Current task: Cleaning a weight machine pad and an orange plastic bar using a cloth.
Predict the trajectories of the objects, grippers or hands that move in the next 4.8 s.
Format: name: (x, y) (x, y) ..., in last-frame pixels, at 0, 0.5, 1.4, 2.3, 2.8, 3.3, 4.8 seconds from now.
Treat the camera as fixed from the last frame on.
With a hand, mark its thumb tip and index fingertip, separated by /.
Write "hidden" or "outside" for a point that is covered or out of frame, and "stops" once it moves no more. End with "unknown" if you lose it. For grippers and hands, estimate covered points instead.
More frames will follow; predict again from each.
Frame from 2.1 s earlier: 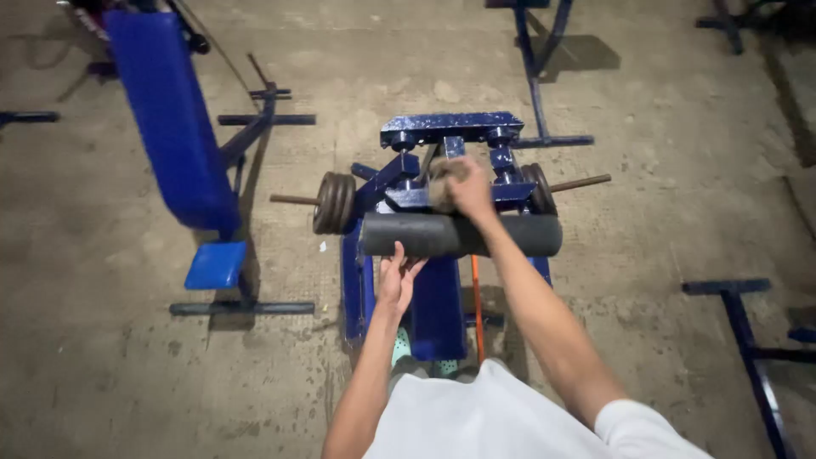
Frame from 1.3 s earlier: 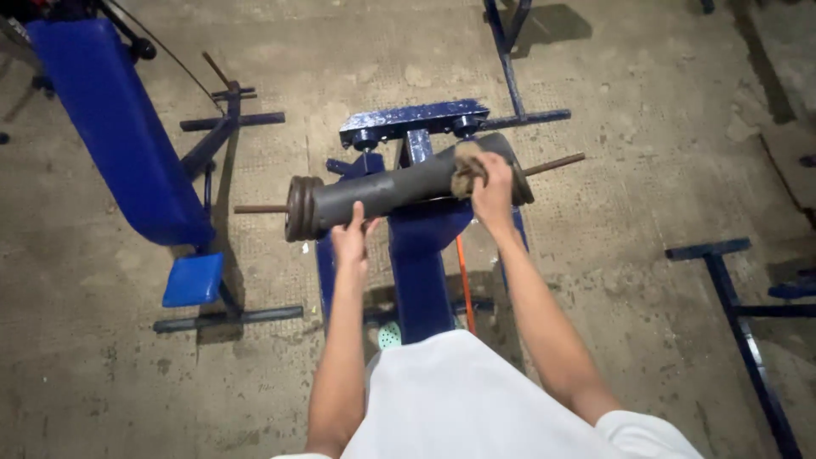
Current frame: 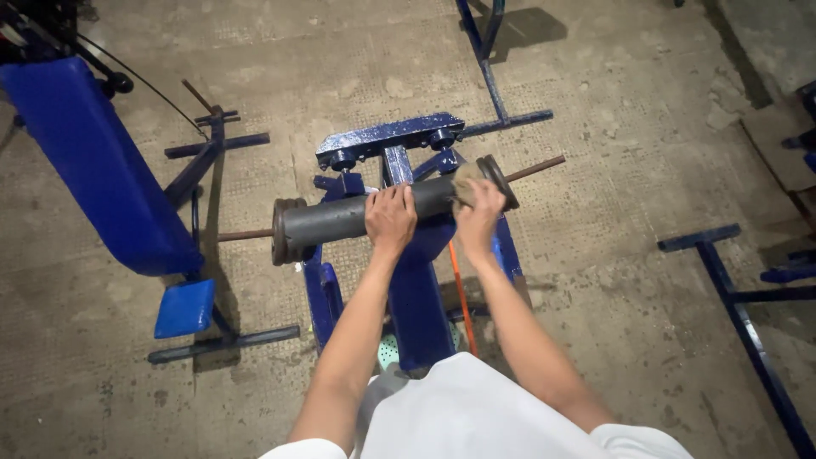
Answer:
black foam barbell pad: (389, 210) (385, 208) (383, 205) (376, 197) (373, 200) (367, 199) (382, 202)
brown cleaning cloth: (467, 185) (467, 182) (474, 179) (407, 193) (397, 190) (399, 175) (490, 193)
left hand: (408, 187)/(405, 183) (404, 185)/(401, 181) (402, 183)/(388, 162) (418, 205)/(398, 170) (403, 196)/(383, 168) (403, 185)/(381, 154) (485, 207)/(486, 184)
right hand: (469, 209)/(468, 180) (470, 206)/(467, 178) (471, 202)/(474, 174) (433, 206)/(443, 179) (429, 194)/(451, 172) (426, 203)/(470, 181) (441, 218)/(472, 196)

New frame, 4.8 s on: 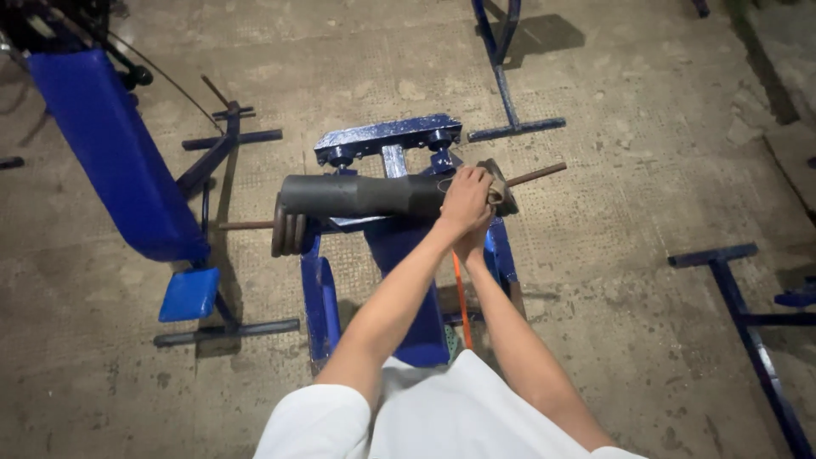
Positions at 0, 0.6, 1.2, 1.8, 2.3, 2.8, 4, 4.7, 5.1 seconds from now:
black foam barbell pad: (384, 195) (369, 211) (398, 211) (404, 213) (407, 214) (406, 213) stops
brown cleaning cloth: (492, 190) (369, 206) (345, 217) (341, 216) (332, 221) (318, 211) (336, 221) (299, 241) (349, 281)
left hand: (486, 203)/(488, 181) (363, 215)/(371, 189) (355, 229)/(344, 203) (357, 218)/(349, 209) (366, 212)/(356, 202) (337, 211)/(330, 206) (361, 214)/(357, 208) (292, 237)/(296, 239) (328, 257)/(348, 257)
right hand: (442, 213)/(475, 192) (432, 210)/(468, 181) (388, 209)/(391, 189) (391, 210)/(392, 196) (393, 212)/(395, 197) (393, 211)/(394, 197) (396, 216)/(395, 197) (394, 213)/(395, 192) (383, 232)/(405, 180)

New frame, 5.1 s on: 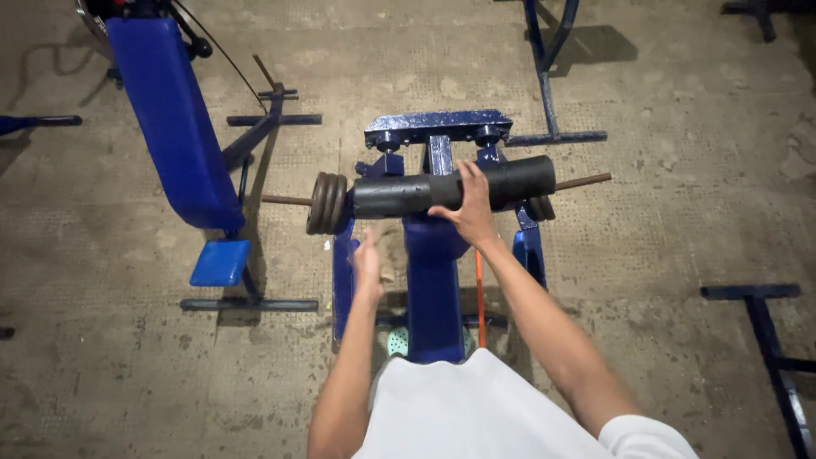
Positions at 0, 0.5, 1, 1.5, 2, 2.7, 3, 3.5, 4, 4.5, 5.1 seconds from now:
black foam barbell pad: (453, 189) (446, 190) (454, 184) (452, 179) (454, 180) (445, 191) (427, 190) (436, 185) (419, 196) (377, 209) (400, 204)
brown cleaning cloth: (385, 255) (473, 170) (435, 170) (478, 176) (513, 172) (522, 172) (495, 169) (530, 216) (517, 167) (432, 200) (490, 169)
left hand: (368, 229)/(387, 231) (408, 159)/(409, 158) (399, 171)/(397, 167) (396, 166)/(394, 163) (400, 166)/(399, 162) (430, 177)/(428, 166) (461, 180)/(458, 161) (468, 202)/(470, 157) (464, 210)/(480, 156) (430, 212)/(451, 174) (459, 216)/(447, 158)
right hand: (428, 210)/(457, 160) (463, 171)/(470, 174) (427, 186)/(433, 163) (482, 201)/(471, 177) (504, 190)/(509, 168) (509, 189)/(511, 170) (499, 192)/(496, 167) (539, 211)/(539, 206) (517, 165)/(514, 150) (443, 223)/(434, 192) (491, 176)/(501, 166)

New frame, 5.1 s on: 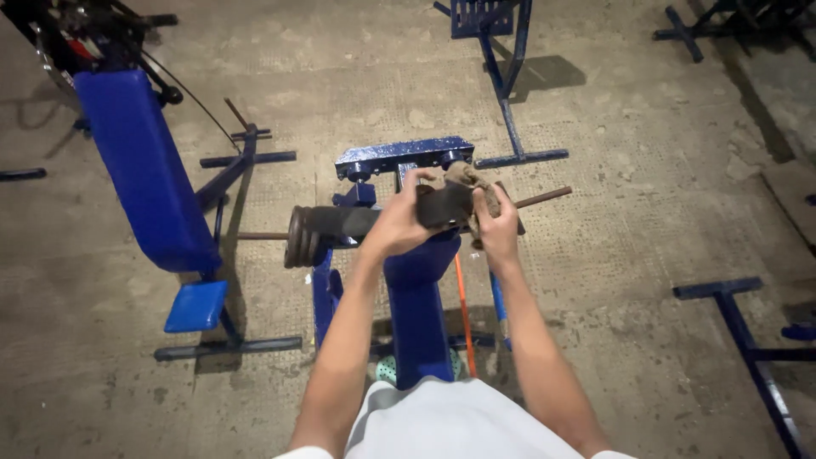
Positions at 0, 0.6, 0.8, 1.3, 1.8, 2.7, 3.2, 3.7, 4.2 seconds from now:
black foam barbell pad: (393, 219) (381, 201) (387, 204) (398, 204) (400, 207) (401, 195) (401, 162) (460, 164) (458, 175)
brown cleaning cloth: (472, 185) (492, 206) (504, 208) (455, 195) (439, 202) (480, 204) (458, 231) (447, 192) (453, 189)
left hand: (447, 227)/(432, 176) (407, 206)/(407, 184) (414, 210)/(414, 187) (434, 212)/(430, 191) (432, 211)/(427, 178) (390, 185)/(355, 193) (408, 167)/(367, 148) (433, 210)/(431, 190) (429, 219)/(433, 196)
right hand: (473, 190)/(481, 183) (489, 198)/(493, 197) (494, 203)/(509, 196) (469, 215)/(466, 184) (447, 215)/(443, 191) (481, 218)/(485, 200) (458, 239)/(462, 227) (458, 205)/(452, 178) (471, 200)/(467, 183)

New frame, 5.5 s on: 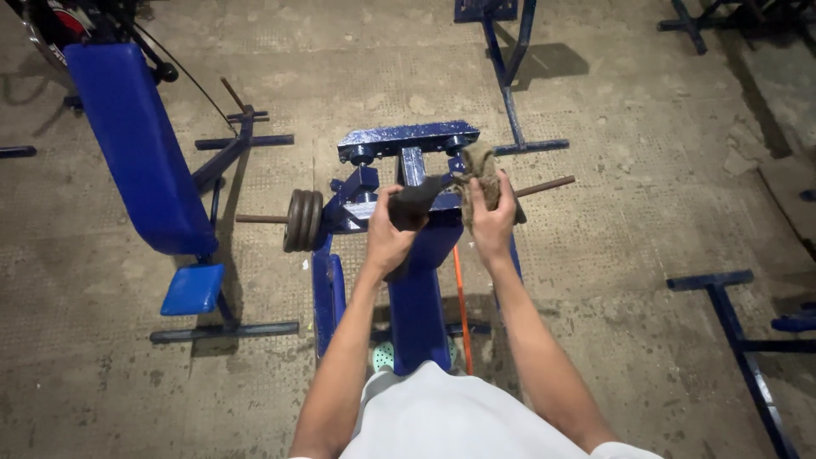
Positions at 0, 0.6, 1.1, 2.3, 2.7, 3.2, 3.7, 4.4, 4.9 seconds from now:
black foam barbell pad: (413, 210) (422, 229) (452, 232) (443, 203) (440, 203) (427, 216) (429, 221) (439, 216) (447, 215)
brown cleaning cloth: (478, 176) (450, 207) (443, 197) (440, 194) (383, 216) (492, 186) (487, 187) (453, 210) (451, 247)
left hand: (426, 216)/(405, 192) (419, 224)/(397, 191) (401, 249)/(393, 207) (398, 235)/(382, 213) (380, 237)/(375, 222) (374, 248)/(366, 245) (371, 244)/(365, 240) (424, 251)/(404, 208) (417, 252)/(409, 207)
right hand: (469, 182)/(475, 172) (445, 202)/(442, 191) (441, 197)/(450, 195) (435, 209)/(429, 188) (386, 239)/(378, 216) (491, 191)/(499, 180) (488, 202)/(497, 180) (451, 235)/(449, 211) (446, 257)/(453, 246)

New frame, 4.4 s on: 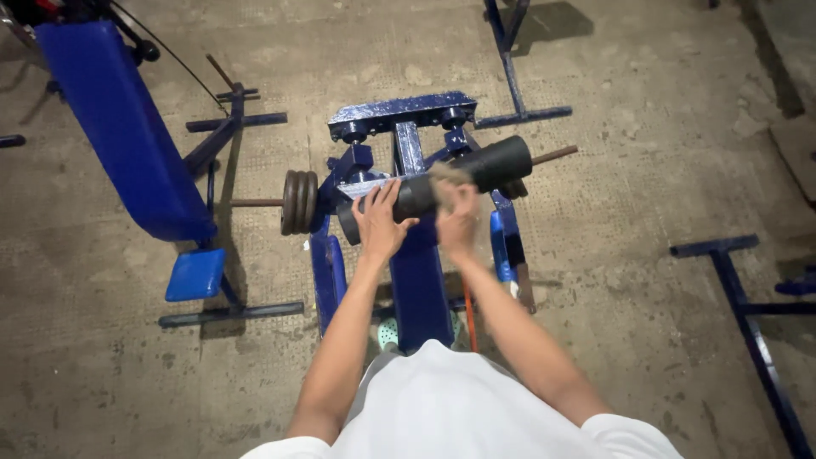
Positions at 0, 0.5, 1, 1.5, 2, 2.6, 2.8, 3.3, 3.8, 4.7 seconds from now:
black foam barbell pad: (433, 189) (441, 187) (517, 246) (563, 318) (430, 405) outside outside outside outside outside
brown cleaning cloth: (447, 182) (445, 220) (548, 291) (540, 363) (391, 423) (279, 447) outside outside outside outside
left hand: (418, 225)/(397, 180) (411, 225)/(402, 179) (486, 288)/(465, 247) (504, 320)/(532, 273) (386, 367)/(443, 357) (324, 387)/(377, 347) (386, 419)/(434, 381) outside outside outside
right hand: (445, 208)/(443, 184) (441, 231)/(447, 219) (560, 295)/(568, 293) (570, 339)/(563, 331) (425, 441)/(422, 430) outside outside outside outside outside

